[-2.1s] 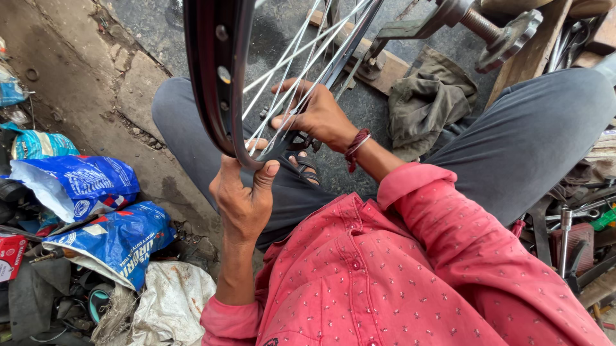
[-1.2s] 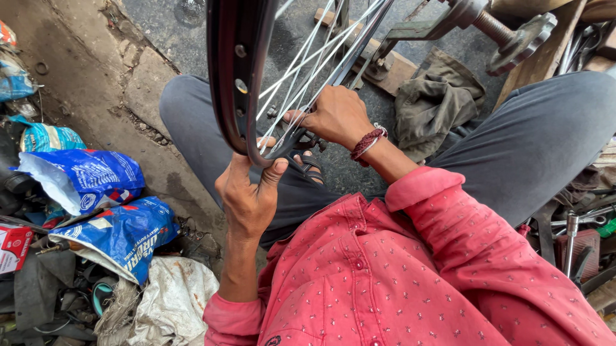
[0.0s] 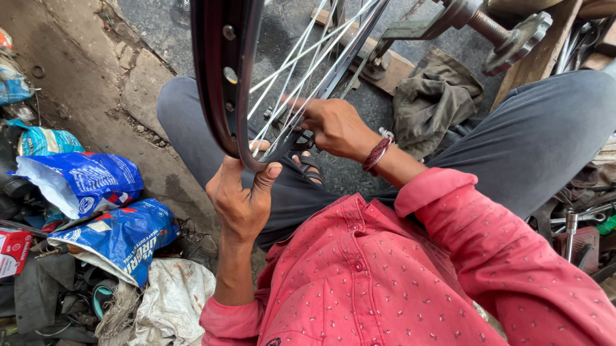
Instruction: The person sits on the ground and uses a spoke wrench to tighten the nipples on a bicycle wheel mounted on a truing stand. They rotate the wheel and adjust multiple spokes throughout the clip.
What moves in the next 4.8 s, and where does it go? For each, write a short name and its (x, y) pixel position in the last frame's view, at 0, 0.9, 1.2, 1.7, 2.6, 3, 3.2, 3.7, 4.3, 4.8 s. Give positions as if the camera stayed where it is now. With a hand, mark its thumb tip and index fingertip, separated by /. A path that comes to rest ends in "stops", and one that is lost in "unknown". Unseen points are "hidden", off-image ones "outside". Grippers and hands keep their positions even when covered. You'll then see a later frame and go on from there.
black-rimmed spoked bicycle wheel: (275, 69) (274, 68) (285, 68) (288, 69) (283, 70) (280, 67) (283, 68) (290, 65) (285, 66) (283, 69)
small round metal spoke wrench: (298, 119) (307, 116) (298, 115) (304, 118) (300, 126) (298, 121) (302, 119) (303, 110) (327, 110) (311, 111)
left hand: (279, 164)/(259, 149) (291, 156)/(271, 139) (291, 155)/(272, 139) (293, 156)/(274, 140) (289, 156)/(271, 140) (288, 156)/(270, 140) (288, 156)/(270, 140) (290, 156)/(270, 140) (289, 157)/(265, 140) (285, 158)/(266, 145)
right hand: (307, 125)/(289, 100) (309, 124)/(301, 110) (298, 121)/(298, 110) (299, 120)/(281, 107) (301, 129)/(293, 111) (292, 119)/(282, 116) (310, 122)/(294, 117) (306, 112)/(298, 102) (327, 117)/(326, 101) (310, 115)/(311, 99)

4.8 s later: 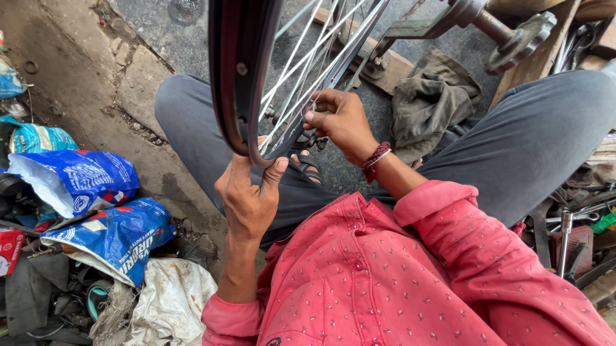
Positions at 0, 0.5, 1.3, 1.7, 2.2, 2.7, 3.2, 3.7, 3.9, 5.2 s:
small round metal spoke wrench: (310, 110) (305, 115) (301, 116) (301, 117) (298, 114) (299, 113) (306, 118) hidden hidden hidden
left hand: (284, 157)/(266, 144) (284, 158)/(264, 148) (304, 148)/(275, 106) (298, 146)/(284, 104) (296, 147)/(293, 122) (295, 142)/(278, 108) (294, 147)/(268, 111) (295, 155)/(270, 141) stops
right hand: (309, 114)/(310, 98) (304, 119)/(296, 91) (305, 124)/(291, 81) (308, 119)/(304, 95) (290, 116)/(304, 122) (299, 117)/(295, 114) (303, 127)/(291, 103) (312, 121)/(299, 109) (303, 120)/(295, 112) (310, 119)/(301, 113)

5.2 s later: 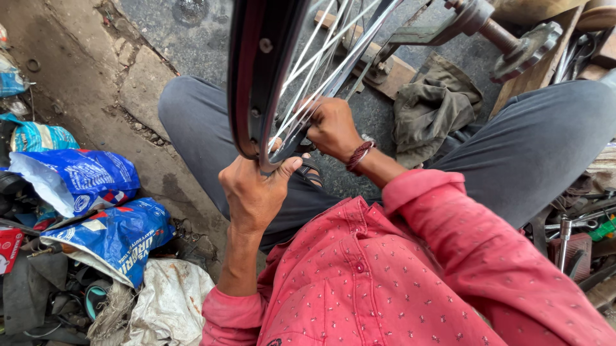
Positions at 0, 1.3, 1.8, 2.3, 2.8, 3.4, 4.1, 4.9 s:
small round metal spoke wrench: hidden (307, 123) (322, 108) (308, 114) (306, 118) (335, 109) (304, 117) hidden
right hand: (312, 122)/(303, 117) (312, 125)/(312, 113) (325, 108)/(310, 96) (304, 117)/(311, 119) (304, 125)/(286, 110) (341, 114)/(338, 99) (292, 122)/(309, 120) (316, 122)/(309, 116)

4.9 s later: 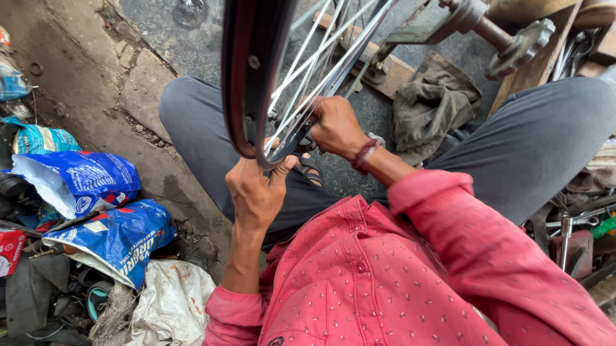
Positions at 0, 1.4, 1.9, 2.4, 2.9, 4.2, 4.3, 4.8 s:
black-rimmed spoked bicycle wheel: (293, 69) (291, 69) (291, 67) (293, 67) (294, 67) (283, 65) stops
right hand: (316, 122)/(308, 115) (309, 121)/(290, 107) (318, 114)/(301, 89) (312, 121)/(286, 104) (315, 117)/(301, 112) (310, 125)/(299, 113) (314, 119)/(299, 111) (317, 123)/(310, 105)

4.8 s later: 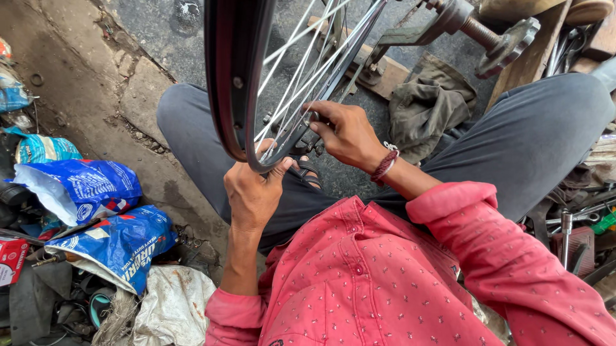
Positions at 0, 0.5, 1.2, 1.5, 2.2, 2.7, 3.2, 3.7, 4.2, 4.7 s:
small round metal spoke wrench: (311, 118) (304, 119) hidden hidden (305, 123) (332, 114) (309, 121) (302, 127) stops
left hand: (293, 158)/(273, 142) (289, 159)/(270, 147) (291, 159)/(271, 145) (289, 159)/(270, 146) (288, 159)/(272, 147) (288, 166)/(266, 149) (287, 162)/(268, 148) (285, 161)/(266, 150) (287, 163)/(273, 156) (288, 162)/(265, 148)
right hand: (314, 125)/(307, 108) (291, 123)/(297, 121) (313, 129)/(293, 113) (308, 128)/(299, 123) (305, 127)/(291, 113) (334, 115)/(335, 97) (311, 129)/(308, 110) (303, 135)/(294, 118) (297, 130)/(287, 100) (298, 131)/(305, 98)

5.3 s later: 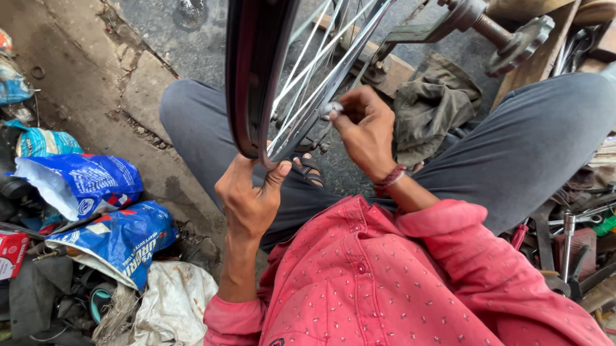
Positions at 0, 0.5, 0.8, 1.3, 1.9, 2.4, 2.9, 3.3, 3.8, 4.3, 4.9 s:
black-rimmed spoked bicycle wheel: (293, 69) (288, 69) (289, 70) (294, 70) (301, 67) (304, 68) (284, 69) (274, 73) (276, 67) (266, 64) (269, 69)
small round metal spoke wrench: (330, 111) (308, 113) (305, 116) (307, 119) (316, 113) (324, 108) (338, 118) (335, 119) (333, 117) (331, 119) (317, 126)
left hand: (290, 161)/(268, 154) (294, 158)/(273, 142) (294, 158)/(274, 143) (296, 159)/(277, 144) (298, 158)/(279, 148) (297, 159)/(278, 150) (281, 168)/(250, 150) (267, 172)/(225, 148) (260, 139)/(172, 92) (254, 162)/(201, 129) (291, 160)/(279, 145)
right hand: (334, 112)/(339, 103) (304, 120)/(307, 106) (291, 121)/(310, 115) (307, 126)/(302, 110) (322, 122)/(310, 114) (323, 113)/(322, 101) (337, 121)/(336, 113) (333, 123)/(332, 116) (331, 121)/(330, 115) (327, 124)/(328, 117) (318, 132)/(315, 119)

